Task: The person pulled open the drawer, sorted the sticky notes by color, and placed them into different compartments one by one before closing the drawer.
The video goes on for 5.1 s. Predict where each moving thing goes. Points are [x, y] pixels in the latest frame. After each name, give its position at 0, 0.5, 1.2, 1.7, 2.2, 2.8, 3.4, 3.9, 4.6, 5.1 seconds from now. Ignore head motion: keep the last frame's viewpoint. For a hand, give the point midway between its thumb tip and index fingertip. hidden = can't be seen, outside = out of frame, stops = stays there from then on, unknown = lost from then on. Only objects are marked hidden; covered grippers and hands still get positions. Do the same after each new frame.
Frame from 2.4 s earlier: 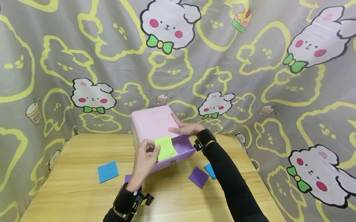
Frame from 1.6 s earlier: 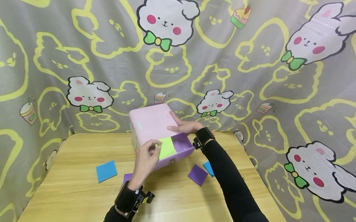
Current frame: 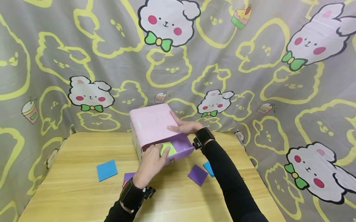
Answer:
purple drawer: [171, 153] [171, 153] [171, 153] [171, 153] [171, 153] [172, 151] [171, 151] [170, 148] [168, 146] [166, 145]
left hand: [165, 148] [167, 154] [167, 150] [172, 149] [173, 155] [167, 150] [166, 148] [165, 146] [164, 142] [163, 141]

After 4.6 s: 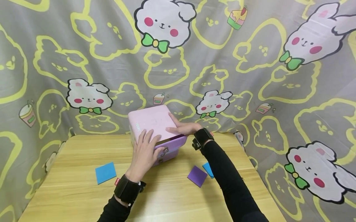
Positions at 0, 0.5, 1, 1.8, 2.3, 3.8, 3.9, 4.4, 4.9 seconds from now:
left hand: [162, 143] [161, 142] [158, 138] stops

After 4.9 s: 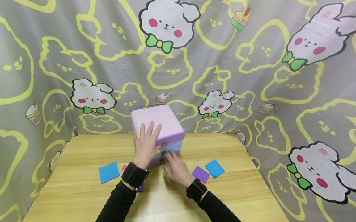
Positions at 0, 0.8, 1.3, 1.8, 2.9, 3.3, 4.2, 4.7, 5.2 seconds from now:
light blue drawer: [164, 152] [164, 152] [164, 152] [165, 153] [167, 160] stops
right hand: [163, 162] [163, 163] [163, 163] [164, 165] [170, 181] [170, 182] [176, 178] [191, 173] [199, 174]

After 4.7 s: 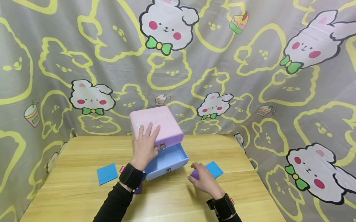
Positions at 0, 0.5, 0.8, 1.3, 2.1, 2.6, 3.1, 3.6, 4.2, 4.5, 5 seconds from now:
purple sticky note pad: [196, 175] [198, 177] [198, 177] [198, 178] [196, 180] [195, 180] [196, 179] [200, 164] [205, 150] [201, 147] [187, 145]
right hand: [190, 174] [197, 175] [198, 179] [200, 180] [199, 184] [198, 184] [201, 178] [206, 164] [211, 151] [207, 147] [193, 144]

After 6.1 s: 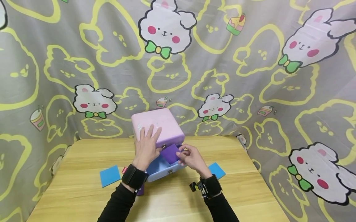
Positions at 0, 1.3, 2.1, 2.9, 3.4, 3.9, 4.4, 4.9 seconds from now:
purple sticky note pad: [171, 154] [169, 159] [166, 163] stops
right hand: [177, 155] [175, 161] [174, 160] [177, 151] [176, 133] [168, 130] [168, 127] unknown

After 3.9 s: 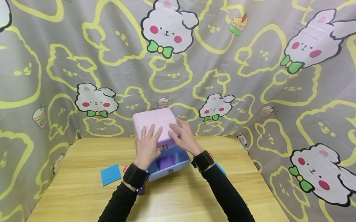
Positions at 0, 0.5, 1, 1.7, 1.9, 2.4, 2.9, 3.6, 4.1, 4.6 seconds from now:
purple sticky note pad: [141, 190] [141, 190] [141, 190] [141, 190] [141, 190] [139, 185] [139, 184] [139, 185] [137, 182] [129, 176]
left hand: [162, 139] [162, 140] [159, 141] [136, 156] [134, 163] [137, 178] [137, 181] [135, 185] [132, 180] [125, 176]

